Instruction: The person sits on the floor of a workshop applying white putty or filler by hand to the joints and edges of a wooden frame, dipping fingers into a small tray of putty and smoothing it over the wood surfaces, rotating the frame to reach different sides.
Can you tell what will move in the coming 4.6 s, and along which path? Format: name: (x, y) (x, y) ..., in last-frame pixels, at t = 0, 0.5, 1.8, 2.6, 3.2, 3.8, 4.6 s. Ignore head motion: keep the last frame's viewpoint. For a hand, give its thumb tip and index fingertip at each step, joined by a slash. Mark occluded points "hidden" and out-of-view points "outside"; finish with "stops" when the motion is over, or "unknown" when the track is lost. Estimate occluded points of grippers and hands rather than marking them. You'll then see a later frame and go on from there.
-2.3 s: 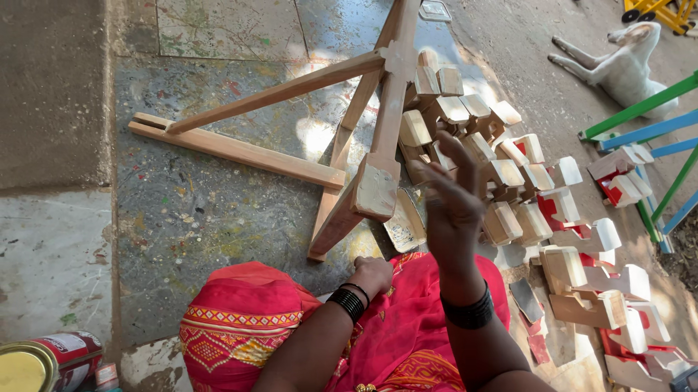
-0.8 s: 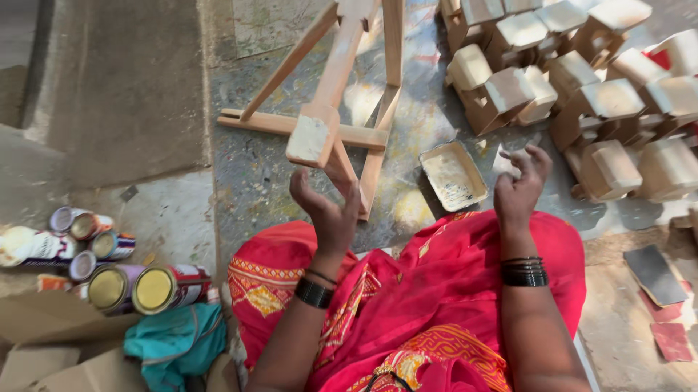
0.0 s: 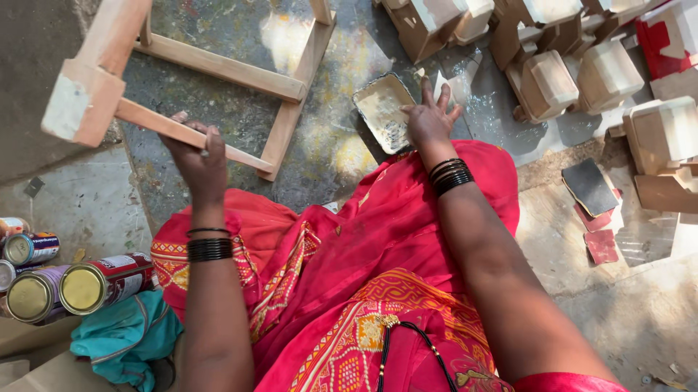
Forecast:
wooden frame: (202, 63) (199, 70) (163, 17) outside outside outside outside
right hand: (415, 121)/(398, 108) (411, 127)/(399, 120) (411, 92)/(407, 87) (412, 102)/(406, 81) (414, 93)/(409, 79) (412, 92)/(406, 76) (354, 105)/(339, 92)

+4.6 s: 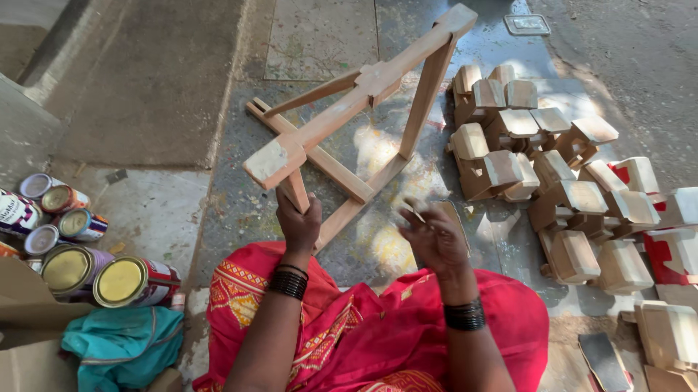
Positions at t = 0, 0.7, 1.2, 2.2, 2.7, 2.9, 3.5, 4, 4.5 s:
right hand: (430, 221)/(421, 208) (391, 230)/(371, 170) (458, 221)/(450, 187) (487, 228)/(479, 196) (480, 226)/(474, 199) stops

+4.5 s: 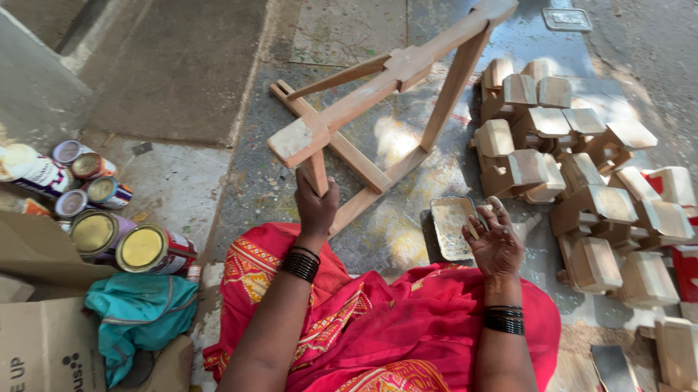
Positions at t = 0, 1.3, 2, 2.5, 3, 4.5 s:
wooden frame: (376, 93) (374, 92) (375, 90) (383, 89) (395, 86) (397, 93)
left hand: (331, 180)/(313, 165) (328, 181)/(314, 170) (329, 180)/(313, 167) (334, 180)/(315, 163) (337, 180)/(320, 162) (348, 180)/(327, 160)
right hand: (498, 226)/(493, 200) (497, 225)/(493, 201) (505, 223)/(497, 205) (460, 230)/(461, 208) (496, 201)/(538, 170) (427, 87)/(421, 39)

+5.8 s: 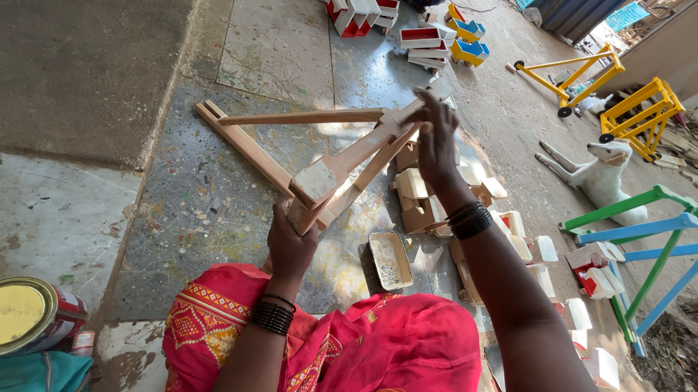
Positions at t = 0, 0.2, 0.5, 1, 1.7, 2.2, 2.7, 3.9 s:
wooden frame: (366, 145) (367, 145) (366, 145) (365, 145) (349, 149) stops
left hand: (312, 218)/(291, 200) (312, 218)/(292, 200) (313, 219)/(291, 201) (310, 219)/(291, 200) (301, 224)/(284, 208) stops
right hand: (428, 123)/(420, 88) (435, 123)/(428, 84) (434, 128)/(429, 87) (427, 130)/(419, 96) (410, 189)/(371, 158) (399, 183)/(347, 170) (403, 171)/(359, 154) (399, 173)/(341, 167)

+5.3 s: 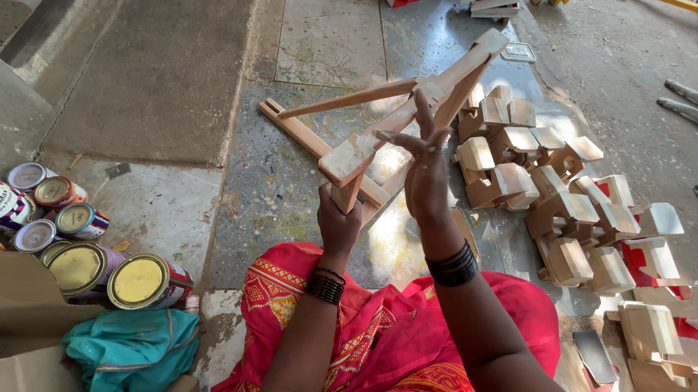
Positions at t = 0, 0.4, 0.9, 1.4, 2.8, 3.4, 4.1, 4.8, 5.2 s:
right hand: (441, 141)/(414, 104) (456, 137)/(416, 107) (392, 160)/(350, 153) (392, 177)/(352, 160) (391, 183)/(378, 159) (391, 192)/(364, 162) (499, 99)/(470, 78) (495, 82)/(456, 71) (516, 147)/(477, 131)

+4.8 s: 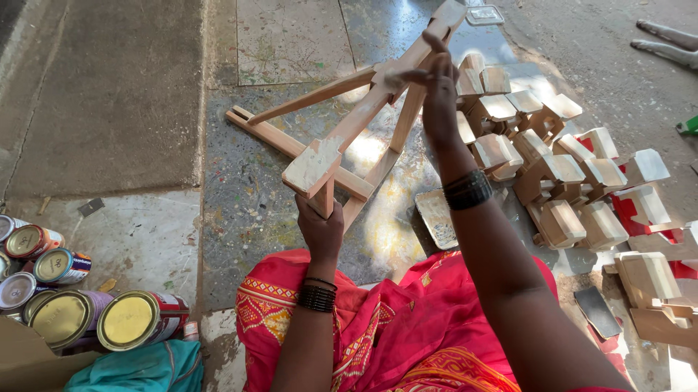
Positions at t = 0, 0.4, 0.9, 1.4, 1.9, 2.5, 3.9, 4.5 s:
wooden frame: (365, 109) (364, 109) (332, 97) (301, 136) (301, 151) (301, 148) stops
left hand: (333, 201)/(312, 184) (332, 202)/(305, 181) (298, 192)/(278, 176) (289, 199)/(268, 189) (282, 207)/(259, 193) (280, 210)/(257, 197) stops
right hand: (455, 58)/(414, 51) (489, 120)/(448, 110) (538, 223)/(510, 213) (542, 217)/(517, 208) (532, 213)/(505, 208) (531, 214)/(502, 209) (532, 214)/(504, 208) (531, 209)/(510, 208)

